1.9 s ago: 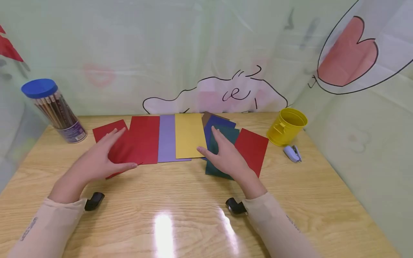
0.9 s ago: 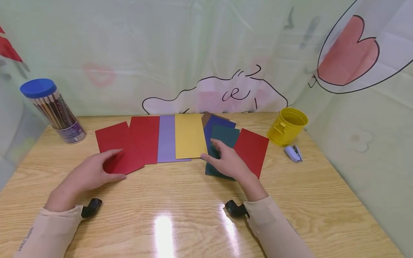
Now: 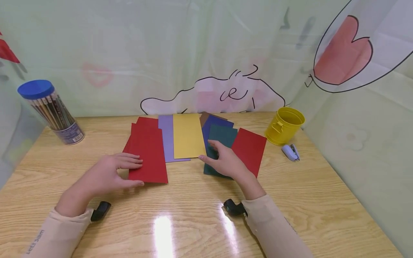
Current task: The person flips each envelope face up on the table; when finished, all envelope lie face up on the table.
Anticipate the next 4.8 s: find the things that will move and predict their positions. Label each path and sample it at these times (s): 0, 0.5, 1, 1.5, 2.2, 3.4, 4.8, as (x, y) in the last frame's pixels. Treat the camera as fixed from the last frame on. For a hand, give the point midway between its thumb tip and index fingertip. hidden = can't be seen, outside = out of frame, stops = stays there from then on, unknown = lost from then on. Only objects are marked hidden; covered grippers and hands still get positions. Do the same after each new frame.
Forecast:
red envelope: (147, 154) (168, 169) (183, 190) (190, 206) (180, 189) (178, 189) (182, 177)
left hand: (152, 175) (169, 191) (178, 221) (179, 238) (172, 214) (173, 203) (172, 200)
right hand: (214, 149) (213, 151) (213, 156) (216, 155) (213, 158) (210, 165) (215, 157)

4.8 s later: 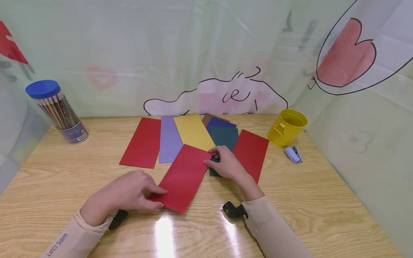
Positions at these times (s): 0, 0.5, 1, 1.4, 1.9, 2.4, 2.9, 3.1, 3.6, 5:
red envelope: (184, 177) (189, 165) (191, 160) (184, 163) (184, 157) (183, 163) (184, 167) (183, 169) (182, 178) (180, 176)
left hand: (174, 200) (178, 182) (177, 176) (175, 172) (169, 165) (171, 175) (172, 181) (172, 185) (175, 191) (171, 183)
right hand: (217, 158) (219, 150) (222, 140) (220, 139) (218, 144) (216, 148) (216, 150) (215, 152) (213, 159) (212, 160)

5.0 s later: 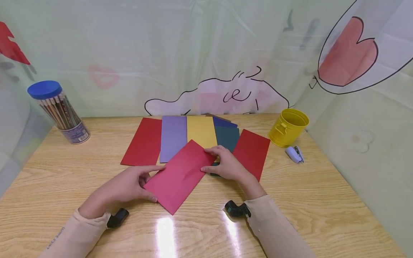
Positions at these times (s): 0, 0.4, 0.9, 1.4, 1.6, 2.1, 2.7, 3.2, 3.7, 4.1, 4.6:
red envelope: (181, 176) (180, 174) (165, 157) (128, 141) (119, 140) (115, 141) stops
red envelope: (143, 142) (143, 142) (143, 142) (143, 142) (143, 142) (143, 142) (149, 144) (147, 149) (145, 149) (145, 141) (173, 151)
left hand: (172, 183) (169, 179) (157, 165) (124, 150) (115, 150) (107, 151) (150, 170) (151, 169) (147, 171) (146, 162) (167, 176)
right hand: (213, 160) (214, 159) (215, 156) (215, 157) (215, 157) (215, 158) (215, 159) (214, 159) (215, 159) (215, 159) (216, 151)

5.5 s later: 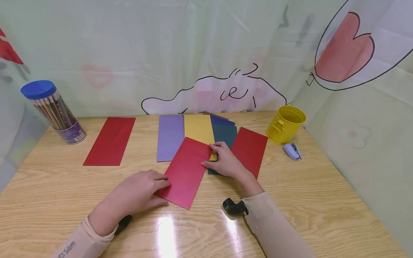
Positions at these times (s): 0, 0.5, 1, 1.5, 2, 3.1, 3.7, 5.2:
red envelope: (185, 171) (184, 173) (187, 166) (191, 153) (178, 155) (175, 168) (175, 175) (144, 145)
left hand: (179, 194) (178, 192) (179, 185) (175, 168) (162, 153) (158, 165) (161, 170) (136, 151)
right hand: (216, 154) (216, 153) (217, 149) (221, 138) (216, 140) (211, 159) (211, 167) (219, 153)

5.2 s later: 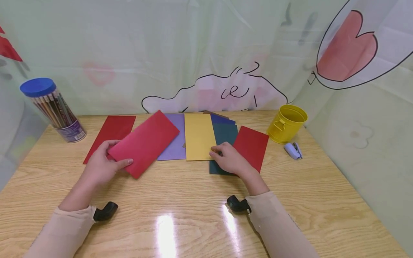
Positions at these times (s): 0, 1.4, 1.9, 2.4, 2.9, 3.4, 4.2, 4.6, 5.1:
red envelope: (144, 144) (116, 141) stops
lavender envelope: (174, 141) (174, 141) (174, 141) (175, 136) (174, 136) (171, 143) (167, 143) (189, 170) (191, 172)
left hand: (137, 150) (160, 158) (172, 147) (178, 151) (174, 146) (167, 151) (154, 153) (173, 174) (175, 179)

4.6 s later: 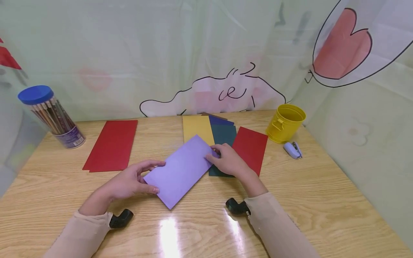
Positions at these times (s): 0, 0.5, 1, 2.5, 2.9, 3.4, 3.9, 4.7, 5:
lavender envelope: (182, 171) (183, 172) (182, 174) (179, 155) (179, 165) (181, 171) (182, 174) (183, 179) (184, 179)
yellow envelope: (198, 130) (198, 130) (198, 130) (217, 157) (214, 152) stops
left hand: (171, 176) (173, 181) (175, 183) (164, 162) (165, 165) (170, 179) (173, 186) (176, 195) (177, 195)
right hand: (218, 151) (217, 157) (217, 160) (218, 145) (217, 149) (216, 151) (216, 155) stops

